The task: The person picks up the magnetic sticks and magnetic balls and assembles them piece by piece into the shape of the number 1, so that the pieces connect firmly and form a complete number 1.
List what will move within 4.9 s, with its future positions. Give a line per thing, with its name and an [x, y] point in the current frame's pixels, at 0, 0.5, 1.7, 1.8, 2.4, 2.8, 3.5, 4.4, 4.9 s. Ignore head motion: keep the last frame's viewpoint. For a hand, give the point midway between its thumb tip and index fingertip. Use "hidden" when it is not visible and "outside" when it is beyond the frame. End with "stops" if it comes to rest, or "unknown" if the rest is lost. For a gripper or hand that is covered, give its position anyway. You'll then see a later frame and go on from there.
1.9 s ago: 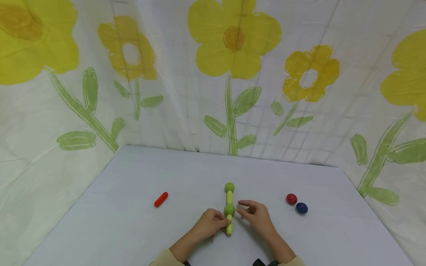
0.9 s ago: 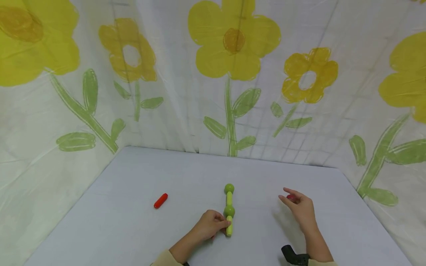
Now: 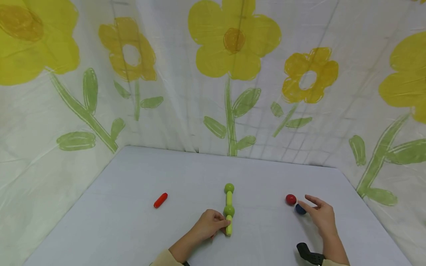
blue magnetic ball: [300, 209] [301, 209] [302, 208] [302, 209] [303, 210] [299, 214] [291, 214] [271, 218] [259, 221]
right hand: [301, 199] [299, 204] [298, 207] [299, 207] [301, 211] [298, 215] [289, 215] [267, 217] [255, 222]

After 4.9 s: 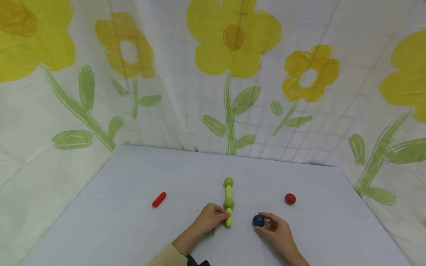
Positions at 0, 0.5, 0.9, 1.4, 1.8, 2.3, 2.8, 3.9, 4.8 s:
blue magnetic ball: [258, 221] [244, 229] [236, 233] [230, 234] [230, 233] stops
left hand: [226, 217] [227, 217] [227, 217] [227, 217] [227, 217] [227, 216] [226, 216] [211, 213] [174, 198]
right hand: [254, 221] [239, 229] [231, 233] [226, 235] [225, 233] stops

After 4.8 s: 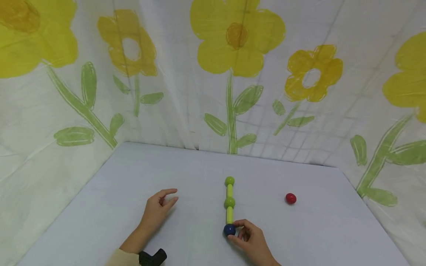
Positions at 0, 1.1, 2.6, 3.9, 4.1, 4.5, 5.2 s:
green magnetic ball-and-stick chain: [230, 202] [230, 202] [229, 200] [231, 191] stops
blue magnetic ball: [230, 230] [229, 230] [229, 229] [230, 216] [231, 214] stops
red magnetic stick: hidden [160, 196] [169, 195] [203, 213] [204, 214] [204, 216] [218, 225]
left hand: [175, 196] [157, 197] [169, 196] [202, 213] [202, 214] [203, 216] [217, 225]
right hand: [227, 230] [227, 230] [227, 229] [229, 217] [230, 215] stops

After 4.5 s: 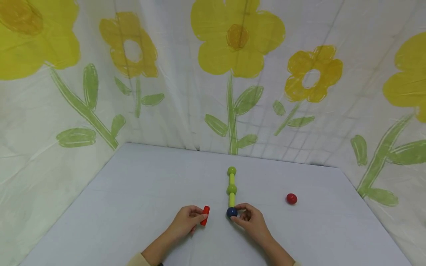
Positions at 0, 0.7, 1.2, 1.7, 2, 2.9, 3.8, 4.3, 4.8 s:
red magnetic stick: [205, 216] [219, 225] [222, 225] [225, 224] [225, 225] [230, 227] stops
left hand: [204, 216] [218, 225] [221, 226] [223, 225] [223, 225] [228, 229] stops

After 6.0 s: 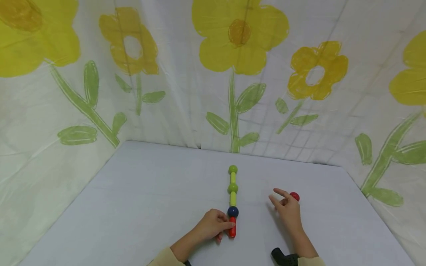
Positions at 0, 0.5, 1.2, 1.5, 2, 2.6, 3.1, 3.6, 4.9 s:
red magnetic ball: [294, 197] [294, 197] [295, 197] [295, 198] [292, 199] [289, 200] [276, 205] [263, 217] [239, 245]
right hand: [269, 194] [283, 193] [292, 196] [294, 198] [292, 200] [287, 201] [275, 205] [260, 217] [236, 244]

